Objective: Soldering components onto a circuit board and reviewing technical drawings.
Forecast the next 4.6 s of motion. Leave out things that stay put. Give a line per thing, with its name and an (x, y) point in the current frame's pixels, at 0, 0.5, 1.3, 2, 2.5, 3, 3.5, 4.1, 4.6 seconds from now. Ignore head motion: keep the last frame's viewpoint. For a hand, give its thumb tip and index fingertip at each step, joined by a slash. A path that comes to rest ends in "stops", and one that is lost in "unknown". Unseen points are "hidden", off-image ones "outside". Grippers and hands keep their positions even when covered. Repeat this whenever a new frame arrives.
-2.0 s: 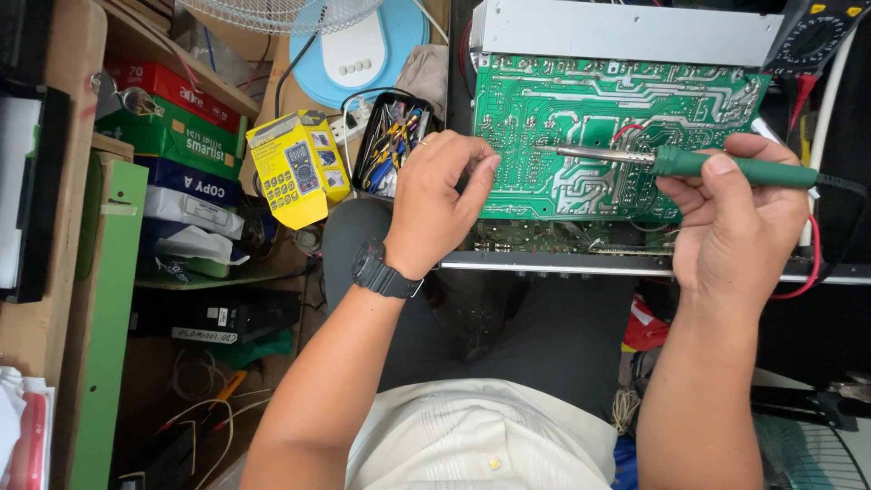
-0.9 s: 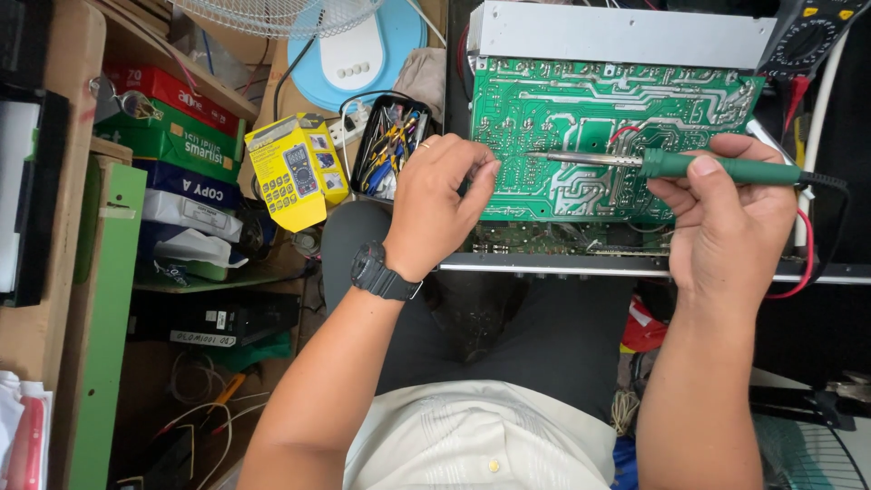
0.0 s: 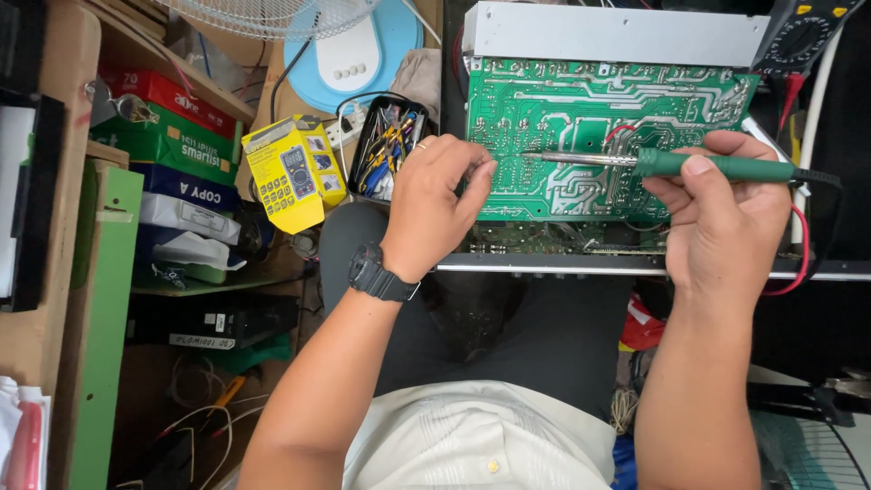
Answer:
green-handled soldering iron: (657, 162) (656, 161) (658, 161) (657, 161) (665, 159) (654, 159) (652, 159) (652, 160) (678, 155)
right hand: (694, 159)/(712, 141) (694, 161)/(712, 141) (696, 161)/(715, 140) (694, 159)/(712, 140) (703, 159)/(721, 140) (691, 156)/(708, 138) (689, 159)/(708, 136) (687, 159)/(707, 136) (719, 158)/(735, 138)

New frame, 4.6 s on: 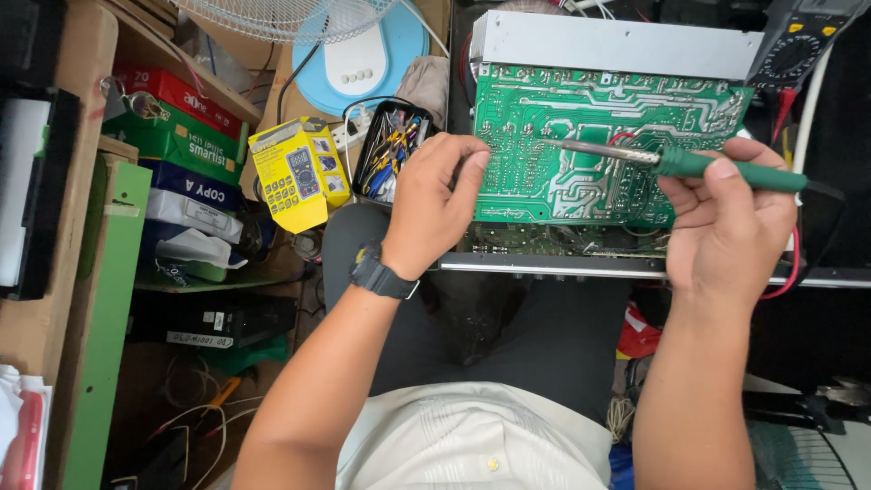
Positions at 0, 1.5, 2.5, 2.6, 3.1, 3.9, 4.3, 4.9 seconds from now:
green-handled soldering iron: (678, 162) outside outside outside outside (713, 187) (674, 183) (662, 181)
green and silver desoldering pump: (744, 133) (744, 133) (741, 134) (755, 137) (742, 158) (410, 126) (438, 119) (448, 119)
left hand: (482, 157)/(489, 158) (633, 156)/(629, 139) (768, 152)/(772, 154) (767, 169)/(787, 159) (646, 174)/(675, 162) (455, 177)/(454, 158) (447, 147)/(478, 113) (468, 146)/(480, 113)
right hand: (717, 165)/(732, 147) outside outside outside outside (763, 198)/(775, 184) (719, 187)/(738, 164) (709, 184)/(726, 157)

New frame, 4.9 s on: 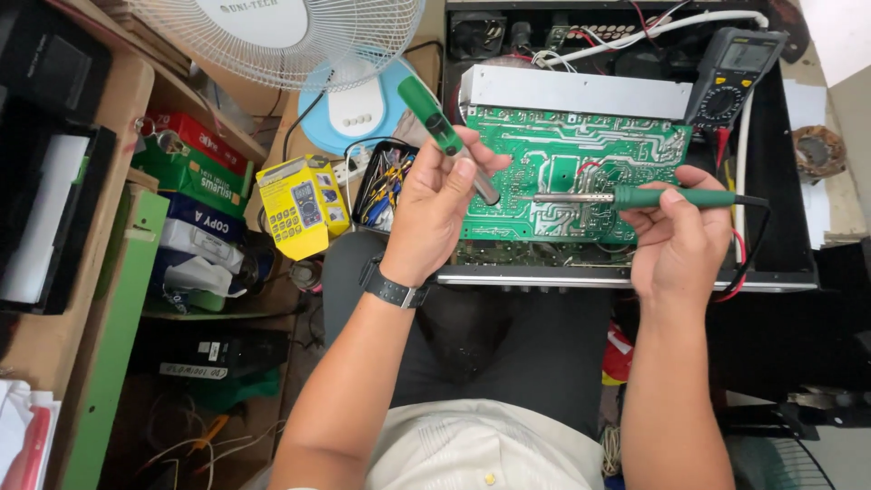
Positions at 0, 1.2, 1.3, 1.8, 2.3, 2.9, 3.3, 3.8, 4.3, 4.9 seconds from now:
green-handled soldering iron: (630, 197) (623, 189) stops
green and silver desoldering pump: (449, 142) (435, 131) (440, 130) (429, 135) (434, 142) (433, 145) (444, 154) (459, 179) (471, 188) (479, 190)
left hand: (467, 163)/(475, 137) (428, 142)/(448, 108) (439, 145)/(448, 108) (421, 144)/(417, 119) (439, 158)/(438, 121) (439, 155)/(442, 131) (454, 164)/(454, 143) (475, 192)/(473, 167) (487, 203)/(488, 177) (491, 201)/(498, 178)
right hand: (669, 198)/(680, 175) (661, 187)/(674, 172) (663, 184)/(673, 172) (662, 181)/(674, 169) (657, 178)/(666, 166) stops

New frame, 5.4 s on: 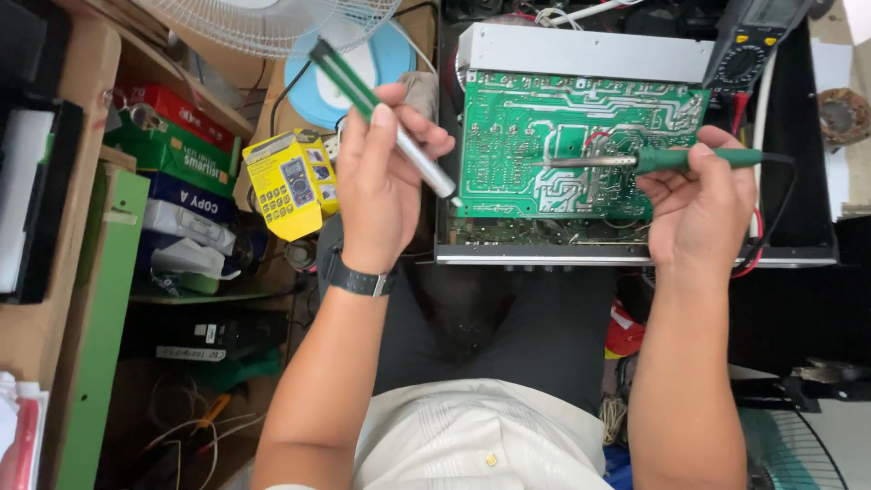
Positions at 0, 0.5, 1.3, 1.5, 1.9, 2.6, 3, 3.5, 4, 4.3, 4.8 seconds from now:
green-handled soldering iron: (652, 159) (654, 162) (657, 159) (656, 159) (652, 158) (647, 138) (640, 130) (632, 132) (627, 132) stops
green and silver desoldering pump: (386, 124) (449, 151) (482, 185) (482, 191) (465, 190) (417, 113) (431, 116) (418, 124) (421, 125) (423, 126) (431, 132)
left hand: (383, 112)/(400, 92) (371, 69)/(445, 175) (482, 138)/(491, 196) (480, 138)/(494, 201) (457, 148)/(483, 195) (438, 116)/(438, 79) (454, 128)/(444, 91) (420, 126)/(424, 107) (425, 128)/(428, 110) (432, 130)/(430, 112) (449, 139)/(444, 117)
right hand: (696, 153)/(703, 135) (702, 155)/(711, 138) (704, 154)/(711, 136) (703, 155)/(711, 136) (700, 154)/(706, 136) (691, 130)/(695, 114) (683, 117)/(685, 102) (675, 117)/(680, 104) (669, 118)/(677, 104) stops

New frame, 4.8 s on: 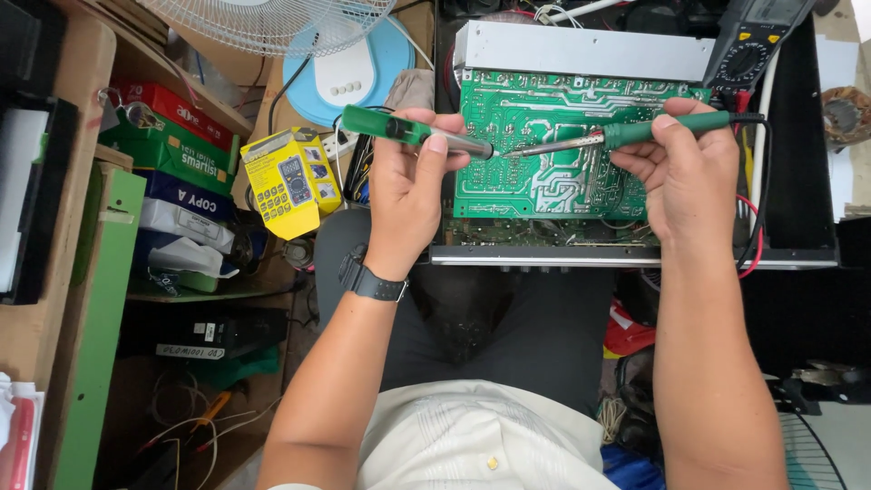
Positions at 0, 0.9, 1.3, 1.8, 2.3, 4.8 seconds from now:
green and silver desoldering pump: (421, 135) (429, 142) (431, 144) (438, 148) (478, 189) outside
left hand: (438, 142)/(434, 119) (448, 146)/(450, 129) (450, 148)/(454, 131) (458, 155)/(462, 135) (498, 193)/(497, 166) outside/(180, 463)

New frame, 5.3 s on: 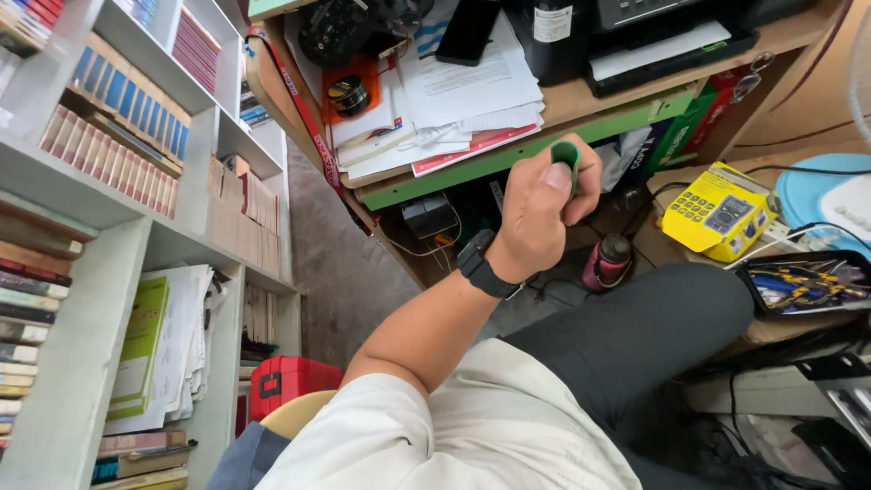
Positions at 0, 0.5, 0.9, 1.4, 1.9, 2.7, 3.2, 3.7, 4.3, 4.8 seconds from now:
green and silver desoldering pump: (565, 166) (765, 171) outside outside outside outside outside outside outside outside
left hand: (563, 160)/(594, 200) (783, 186)/(817, 193) outside outside outside outside outside outside outside outside

